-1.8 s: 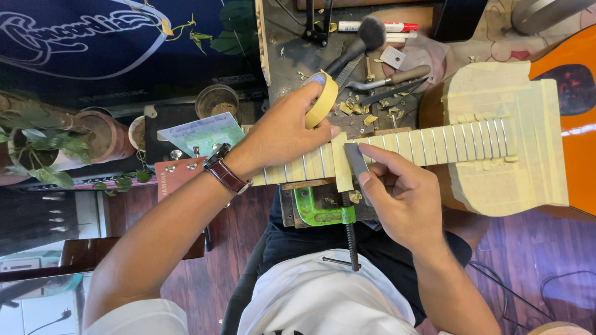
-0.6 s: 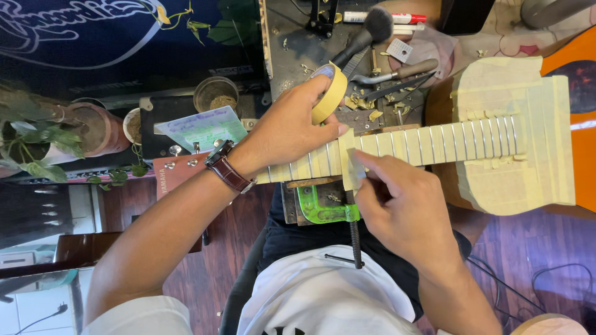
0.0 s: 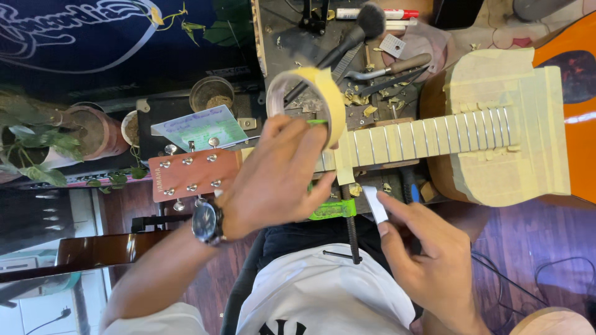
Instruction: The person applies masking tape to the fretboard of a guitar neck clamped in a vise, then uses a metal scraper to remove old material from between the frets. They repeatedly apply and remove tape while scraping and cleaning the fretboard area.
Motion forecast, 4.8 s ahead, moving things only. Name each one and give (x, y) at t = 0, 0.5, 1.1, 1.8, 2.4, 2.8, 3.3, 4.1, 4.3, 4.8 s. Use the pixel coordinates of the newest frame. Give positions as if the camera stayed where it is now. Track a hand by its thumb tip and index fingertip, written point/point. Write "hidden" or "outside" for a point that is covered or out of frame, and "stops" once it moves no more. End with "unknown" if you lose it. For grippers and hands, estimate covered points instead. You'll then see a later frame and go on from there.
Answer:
roll of yellow masking tape: (305, 107) (309, 125) (312, 126) (311, 57) (247, 89) (245, 97) (246, 97) (265, 107) (253, 131) (179, 181)
flat metal scraper blade: (375, 205) (360, 190) (348, 218) (446, 216) (537, 125) (534, 122) (532, 133) stops
narrow strip of masking tape: (344, 160) (344, 160) (344, 160) (344, 160) (344, 160) (344, 160) (346, 154) (334, 168) (385, 164) (442, 192)
left hand: (333, 171)/(329, 146) (334, 176)/(324, 153) (332, 176)/(323, 156) (327, 105)/(333, 90) (289, 132)/(278, 117) (283, 133)/(275, 122) (282, 133)/(275, 119) (318, 171)/(295, 133) (292, 175)/(265, 169) (201, 204)/(194, 209)
right hand: (384, 223)/(377, 196) (367, 199)/(359, 176) (361, 232)/(342, 214) (447, 234)/(440, 204) (541, 130)/(549, 121) (533, 131)/(552, 120) (344, 178)/(339, 136) (335, 172)/(345, 173) (378, 174)/(388, 176) (432, 192)/(446, 197)

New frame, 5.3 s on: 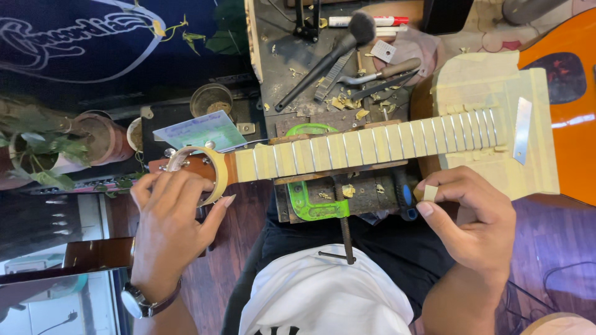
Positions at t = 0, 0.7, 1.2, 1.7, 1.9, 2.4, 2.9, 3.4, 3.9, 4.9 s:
narrow strip of masking tape: (429, 194) (383, 244) (392, 236) (457, 213) outside outside outside stops
left hand: (229, 197)/(212, 196) (379, 236)/(371, 239) (377, 224)/(369, 220) (385, 233)/(379, 225) (356, 210)/(351, 204) (308, 161)/(305, 162) (271, 178)/(269, 176) (323, 140)/(320, 134) (331, 129)/(301, 134) (329, 129)/(317, 135)
right hand: (422, 200)/(437, 210) (375, 244)/(380, 245) (394, 257)/(392, 237) (461, 241)/(458, 235) outside outside (571, 200)/(567, 178) (396, 227)/(382, 219) (380, 233)/(369, 225) (369, 235)/(357, 228)

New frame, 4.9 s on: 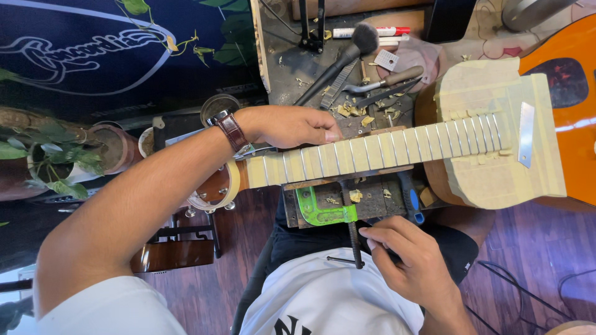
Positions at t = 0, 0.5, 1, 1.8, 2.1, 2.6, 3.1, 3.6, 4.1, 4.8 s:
long strip of masking tape: (328, 159) (328, 159) (328, 158) (331, 162) (340, 182) (356, 218) (362, 226) (370, 228) (405, 220) (459, 203)
crumpled scrap of masking tape: hidden hidden hidden hidden hidden hidden hidden hidden (393, 243) (406, 236)
left hand: (335, 137)/(323, 143) (331, 138)/(313, 142) (335, 131)/(324, 138) (337, 158)/(315, 157) (333, 197)/(333, 197) (348, 217)/(330, 217) (361, 211)/(361, 210) (376, 215)/(371, 214) (391, 227)/(392, 244) (383, 241)/(392, 254)
right hand: (375, 239)/(364, 233) (374, 241)/(362, 235) (370, 241)/(359, 235) (372, 239)/(360, 233) (343, 201)/(342, 172) (346, 224)/(346, 216) (361, 219)/(359, 220) (389, 208)/(387, 219) (411, 202)/(404, 210) (491, 182)/(481, 184)

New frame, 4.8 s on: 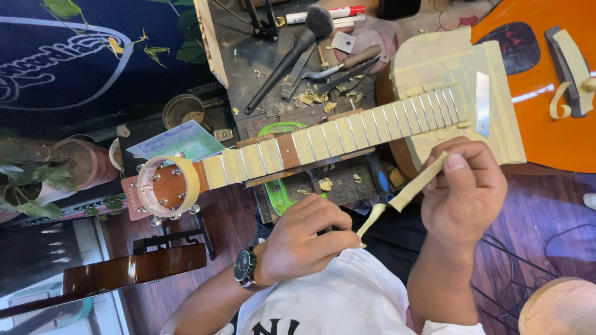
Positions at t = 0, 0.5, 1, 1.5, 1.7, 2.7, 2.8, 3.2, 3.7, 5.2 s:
long strip of masking tape: (418, 182) (487, 198) (507, 220) (503, 221) (462, 199) (292, 190) (290, 177) (293, 154) (297, 153) (282, 152)
crumpled scrap of masking tape: (371, 221) (362, 209) (442, 184) (441, 174) stops
left hand: (347, 229)/(358, 241) (363, 199)/(362, 200) (443, 174)/(449, 172) (423, 179)/(432, 184) (445, 225)/(438, 191) (267, 172)/(268, 173) (271, 150)/(275, 155) (286, 128)/(281, 134) (290, 125)/(290, 131) (277, 186)/(267, 176)
right hand: (448, 158)/(441, 160) (533, 190)/(521, 195) (555, 220)/(545, 222) (549, 219)/(541, 220) (507, 202)/(499, 203) (309, 198)/(315, 212) (305, 189)/(308, 202) (306, 176)/(301, 184) (308, 174)/(303, 183) (343, 157)/(320, 137)

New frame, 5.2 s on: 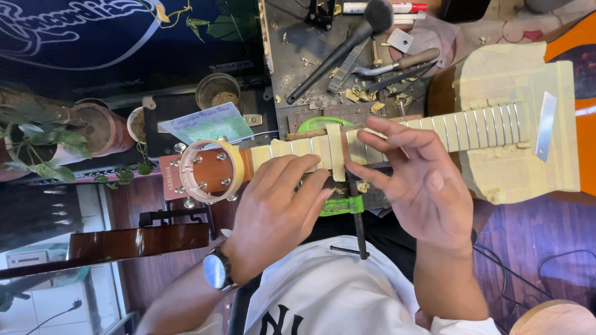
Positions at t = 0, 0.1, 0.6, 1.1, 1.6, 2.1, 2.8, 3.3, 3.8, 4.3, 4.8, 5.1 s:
flat metal scraper blade: (546, 127) (546, 127) (546, 127) (546, 127) (546, 127) (546, 127) (553, 117) (362, 164) (346, 162) (343, 159) (341, 159) (344, 175)
left hand: (332, 190)/(323, 178) (329, 183)/(327, 166) (326, 177)/(324, 155) (329, 175)/(323, 158) (327, 174)/(322, 156) (330, 176)/(327, 163) (329, 174)/(324, 159) (321, 178)/(323, 162) stops
right hand: (428, 175)/(395, 148) (427, 162)/(384, 130) (394, 104)/(355, 71) (453, 170)/(398, 119) (403, 119)/(363, 79) (491, 183)/(501, 147) (551, 132)/(553, 133) (367, 172)/(372, 143) (353, 167)/(351, 143) (351, 164)/(347, 142) (352, 168)/(338, 148) (355, 186)/(343, 166)

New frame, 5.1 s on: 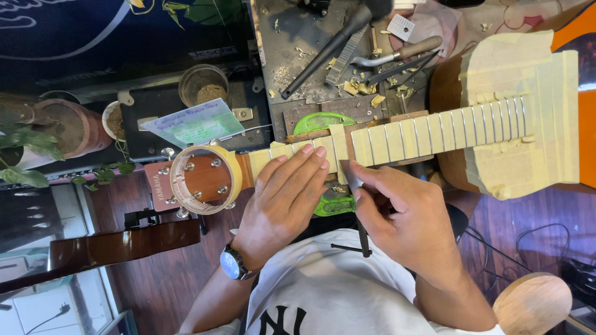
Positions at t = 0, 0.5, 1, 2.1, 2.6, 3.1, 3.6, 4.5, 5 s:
flat metal scraper blade: (351, 178) (356, 195) (361, 192) (374, 211) (387, 217) (415, 215) (564, 129) (557, 129) (564, 141)
tiny sliver of masking tape: hidden hidden hidden hidden hidden (301, 52) (366, 208) outside (105, 146)
left hand: (323, 181)/(327, 166) (319, 178)/(331, 165) (316, 185)/(336, 181) (328, 183)/(340, 180) (330, 163)/(346, 166) (299, 69)/(302, 63) (337, 205)/(356, 206) outside (83, 198)/(106, 143)
right hand: (363, 189)/(350, 168) (366, 201)/(355, 180) (370, 200)/(362, 179) (385, 219)/(370, 198) (394, 226)/(382, 204) (421, 222)/(413, 200) (559, 126)/(578, 107) (555, 126)/(566, 116) (345, 170)/(336, 133)

